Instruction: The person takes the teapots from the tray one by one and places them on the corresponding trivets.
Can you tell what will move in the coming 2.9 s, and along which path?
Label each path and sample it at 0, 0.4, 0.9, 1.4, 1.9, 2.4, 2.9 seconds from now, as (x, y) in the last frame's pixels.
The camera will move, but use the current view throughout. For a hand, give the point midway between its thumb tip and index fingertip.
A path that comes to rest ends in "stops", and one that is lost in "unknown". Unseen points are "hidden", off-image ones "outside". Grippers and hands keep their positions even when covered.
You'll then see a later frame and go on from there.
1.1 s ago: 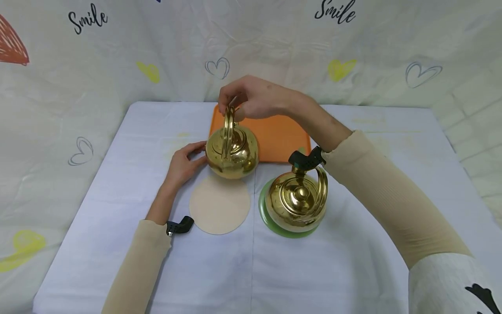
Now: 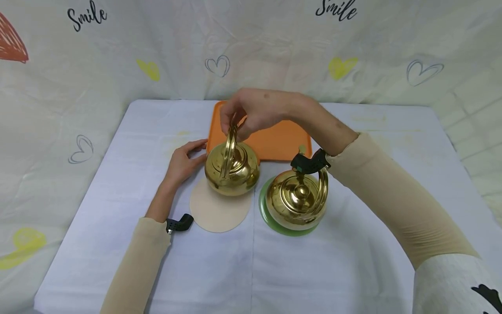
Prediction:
gold teapot: (232, 168) (230, 178) (228, 182) (225, 186) (222, 190) (219, 195) (220, 195)
right hand: (241, 139) (238, 151) (233, 155) (227, 162) (225, 166) (221, 170) (221, 172)

